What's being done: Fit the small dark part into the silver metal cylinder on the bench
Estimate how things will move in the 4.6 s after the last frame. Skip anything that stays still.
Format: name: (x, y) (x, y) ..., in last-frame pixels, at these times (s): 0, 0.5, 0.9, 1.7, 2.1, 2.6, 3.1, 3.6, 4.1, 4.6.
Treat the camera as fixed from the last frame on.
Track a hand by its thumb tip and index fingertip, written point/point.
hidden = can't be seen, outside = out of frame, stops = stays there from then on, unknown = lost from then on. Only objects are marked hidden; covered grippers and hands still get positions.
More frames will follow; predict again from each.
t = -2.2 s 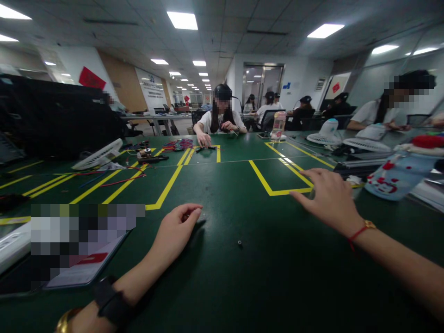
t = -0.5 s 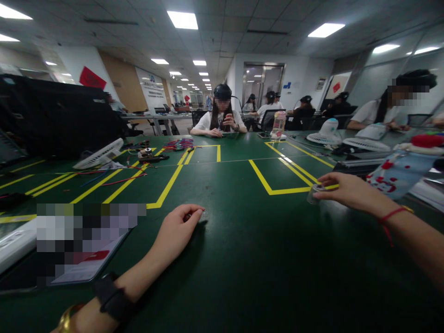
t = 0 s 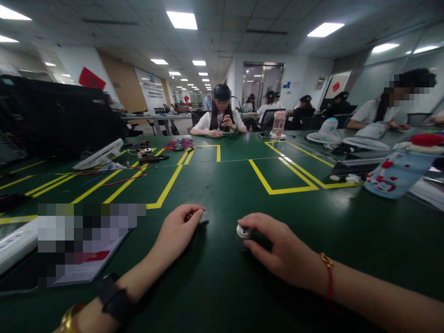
silver metal cylinder: (243, 234) (245, 233) (252, 231) (302, 204) (319, 195) (319, 195) (319, 195) (290, 192) (244, 234) (251, 230)
small dark ring-shaped part: (244, 228) (242, 222) (243, 240) (241, 241) (283, 212) (322, 185) (322, 185) (291, 202) (244, 228) (240, 229)
left hand: (202, 210)/(205, 210) (240, 221)/(245, 222) (242, 240)/(245, 244) (200, 207)/(201, 207) (200, 208)/(201, 208) (200, 209)/(201, 208) (200, 210)/(202, 209) (201, 209)/(203, 210) (213, 214)/(217, 209) (238, 231)/(240, 229)
right hand: (252, 243)/(241, 227) (250, 248)/(242, 221) (255, 246)/(248, 224) (289, 196)/(291, 178) (272, 217)/(261, 216) (322, 184)/(325, 186) (322, 182)/(326, 187) (296, 192)/(293, 183) (249, 253)/(245, 214) (255, 243)/(246, 221)

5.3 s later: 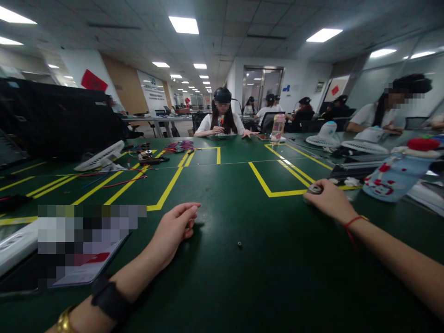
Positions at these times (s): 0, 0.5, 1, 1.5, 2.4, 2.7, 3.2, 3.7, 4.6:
silver metal cylinder: (314, 192) (310, 194) (310, 194) (310, 194) (309, 194) (273, 205) (244, 237) (248, 237) (303, 196)
small dark ring-shaped part: (239, 244) (283, 210) (313, 185) hidden hidden hidden (244, 232) (241, 245) (237, 246)
left hand: (199, 207)/(201, 206) (202, 209)/(203, 208) (202, 209)/(202, 208) (201, 210)/(202, 209) (202, 210)/(203, 209) (202, 211)/(204, 209) (239, 233)/(246, 227) (240, 246)/(242, 244) (198, 209)/(200, 208)
right hand: (305, 193)/(312, 188) (242, 252)/(235, 249) (316, 182)/(317, 187) (311, 183)/(312, 184) (308, 192)/(314, 185) (277, 208)/(276, 194) (249, 253)/(246, 221) (251, 251)/(244, 227) (250, 240)/(239, 227)

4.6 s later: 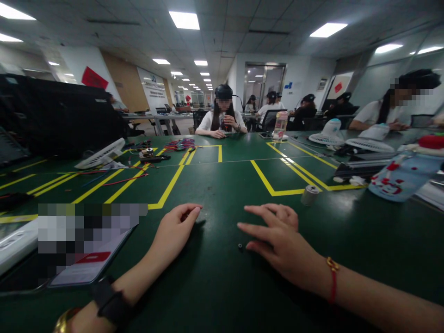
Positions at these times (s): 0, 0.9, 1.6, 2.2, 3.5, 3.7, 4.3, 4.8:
silver metal cylinder: (310, 195) (310, 195) (308, 195) (245, 237) (312, 190) (313, 191) (313, 193) (312, 195)
small dark ring-shaped part: (240, 246) (311, 187) (281, 207) (246, 232) (242, 244) (242, 244) hidden hidden
right hand: (254, 240)/(243, 227) (313, 185)/(315, 187) (308, 196)/(310, 186) (251, 253)/(242, 227) (303, 192)/(306, 182) (306, 191)/(314, 179) (298, 190)/(291, 189) (318, 183)/(315, 186)

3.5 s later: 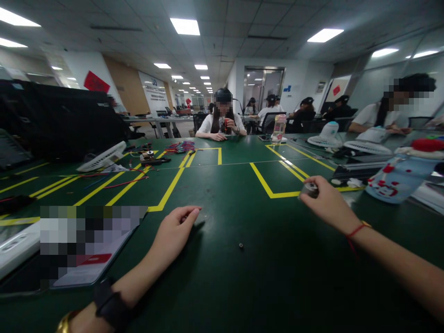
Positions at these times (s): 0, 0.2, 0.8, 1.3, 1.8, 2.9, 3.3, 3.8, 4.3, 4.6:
silver metal cylinder: (309, 191) (311, 193) (310, 195) (310, 196) (310, 196) (248, 237) (251, 235) (293, 199) (311, 196) (311, 196)
small dark ring-shaped part: (241, 246) (241, 246) hidden hidden hidden (242, 223) (243, 246) (241, 247) (241, 247) hidden
left hand: (199, 209)/(202, 208) (199, 209)/(202, 209) (199, 210)/(202, 211) (200, 211)/(202, 212) (201, 211)/(203, 212) (240, 227)/(243, 228) (244, 249)/(244, 248) (207, 215)/(209, 215) (199, 209)/(200, 211) (199, 209)/(200, 212)
right hand: (300, 194)/(303, 184) (304, 193)/(312, 181) (295, 192)/(288, 191) (315, 184)/(312, 187) (312, 186)/(313, 186) (251, 251)/(246, 226) (254, 249)/(250, 231) (288, 203)/(289, 191) (261, 230)/(253, 207) (276, 209)/(272, 209)

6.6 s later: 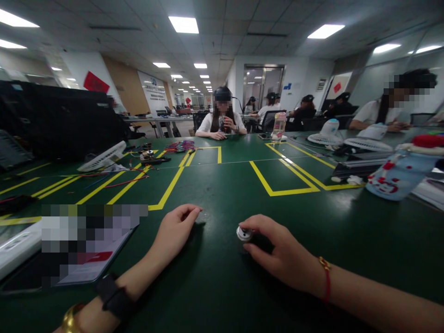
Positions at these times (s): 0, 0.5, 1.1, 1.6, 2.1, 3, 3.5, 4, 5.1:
silver metal cylinder: (244, 236) (246, 237) (247, 236) (253, 232) (315, 190) (317, 196) (317, 196) (317, 196) (245, 235)
small dark ring-shaped part: (245, 230) (247, 228) (247, 227) (246, 242) (244, 244) hidden hidden hidden hidden
left hand: (200, 209)/(202, 210) (245, 230)/(252, 232) (244, 225)/(247, 228) (242, 244)/(245, 244) (201, 208)/(203, 211) (202, 210)/(205, 213) stops
right hand: (250, 248)/(240, 230) (248, 254)/(244, 218) (249, 252)/(243, 229) (257, 245)/(252, 226) (308, 191)/(311, 185) (319, 180)/(317, 182) (320, 183)/(317, 185) (323, 183)/(317, 172) (250, 244)/(235, 223)

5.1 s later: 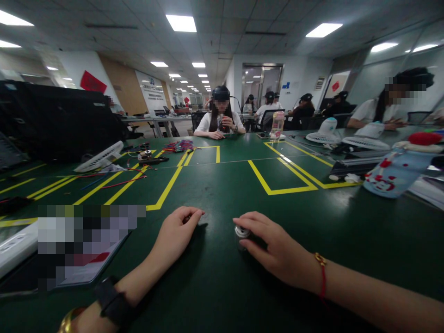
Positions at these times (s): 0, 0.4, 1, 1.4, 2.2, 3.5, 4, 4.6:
silver metal cylinder: (242, 234) (243, 234) (252, 229) (254, 229) (315, 194) stops
left hand: (202, 211)/(204, 215) (242, 228)/(251, 222) (240, 230)/(241, 229) (241, 238)/(243, 227) (198, 205)/(202, 210) stops
right hand: (248, 243)/(233, 222) (246, 249)/(242, 212) (252, 241)/(247, 223) (256, 238)/(251, 219) (248, 246)/(230, 237) (322, 182)/(315, 180) (318, 181)/(315, 177) (315, 180)/(316, 175)

